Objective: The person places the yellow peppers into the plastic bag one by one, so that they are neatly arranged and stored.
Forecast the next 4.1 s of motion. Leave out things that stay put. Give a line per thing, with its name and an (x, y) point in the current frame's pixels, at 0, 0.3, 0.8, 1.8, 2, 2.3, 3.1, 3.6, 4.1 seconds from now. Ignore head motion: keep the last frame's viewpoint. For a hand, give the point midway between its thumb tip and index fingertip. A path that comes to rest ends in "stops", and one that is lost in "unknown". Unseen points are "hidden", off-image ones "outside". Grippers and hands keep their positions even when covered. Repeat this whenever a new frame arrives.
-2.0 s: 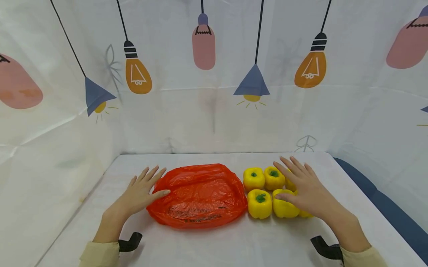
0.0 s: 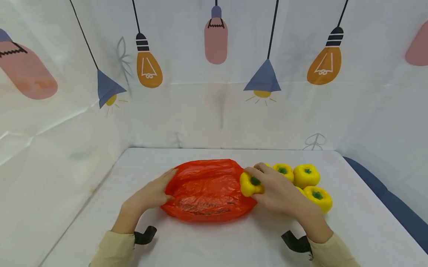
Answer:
yellow bell pepper: (251, 184) (230, 183) (207, 183) (196, 180) stops
yellow bell pepper: (300, 193) (300, 193) (300, 193) (300, 193) (300, 193) (300, 193) (300, 193) (300, 193) (293, 202)
right hand: (250, 185) (228, 184) (204, 184) (192, 180) (194, 180) (199, 180) (233, 182) (258, 185) (279, 193)

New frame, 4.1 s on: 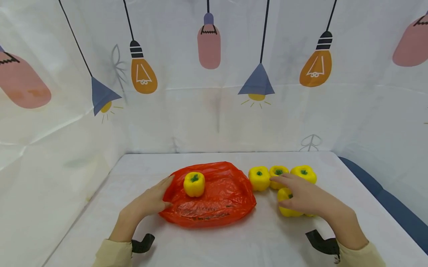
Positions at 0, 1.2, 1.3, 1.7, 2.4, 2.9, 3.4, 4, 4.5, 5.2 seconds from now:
yellow bell pepper: (290, 202) (278, 200) (275, 199) (261, 190) (228, 183) (214, 183) stops
right hand: (276, 195) (279, 200) (277, 199) (262, 190) (227, 182) (213, 182) (212, 181) (214, 178) (231, 177) (270, 185)

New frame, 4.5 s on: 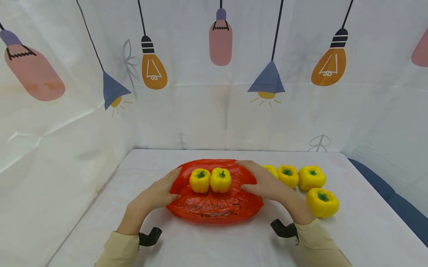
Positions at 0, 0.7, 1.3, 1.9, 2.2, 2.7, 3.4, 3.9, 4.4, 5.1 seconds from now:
yellow bell pepper: (322, 202) (322, 202) (322, 202) (322, 203) (322, 204) (315, 206) (294, 196) (276, 188) (252, 181) (242, 180)
right hand: (239, 175) (278, 185) (302, 193) (318, 202) (320, 204) (313, 206) (292, 194) (275, 187) (251, 180) (240, 181)

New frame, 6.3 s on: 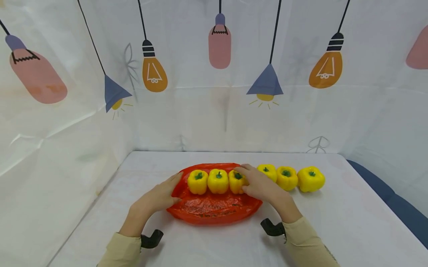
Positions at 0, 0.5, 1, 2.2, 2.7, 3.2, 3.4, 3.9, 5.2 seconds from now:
yellow bell pepper: (265, 177) (265, 177) (265, 177) (265, 177) (264, 176) (261, 169) (257, 170) (238, 178) (193, 197)
right hand: (239, 180) (248, 175) (261, 172) (263, 176) (263, 175) (260, 168) (256, 168) (236, 179) (188, 202)

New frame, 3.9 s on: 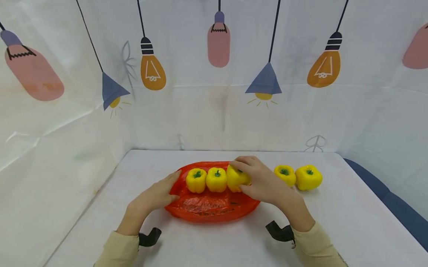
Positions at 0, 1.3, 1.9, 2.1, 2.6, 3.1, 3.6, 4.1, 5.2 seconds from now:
yellow bell pepper: (237, 177) (192, 196) stops
yellow bell pepper: (285, 176) (285, 176) (285, 176) (285, 176) (285, 176) (285, 176) (285, 176) hidden (277, 180)
right hand: (235, 177) (187, 200) (187, 202) (187, 202) (192, 200) (210, 188) (236, 175) (262, 171) (277, 180)

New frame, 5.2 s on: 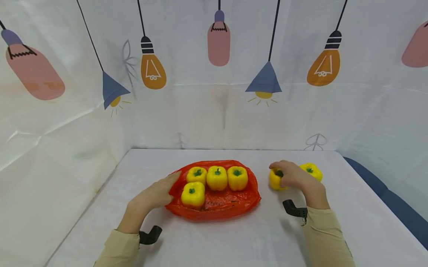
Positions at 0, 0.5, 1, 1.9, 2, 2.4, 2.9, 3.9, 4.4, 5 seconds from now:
yellow bell pepper: (278, 178) (274, 174) (260, 176) (227, 192) (224, 193) (217, 200) (214, 200) (215, 198) stops
right hand: (278, 178) (274, 173) (260, 176) (227, 191) (223, 194) (216, 201) (211, 203) (216, 201) (232, 191) (256, 180)

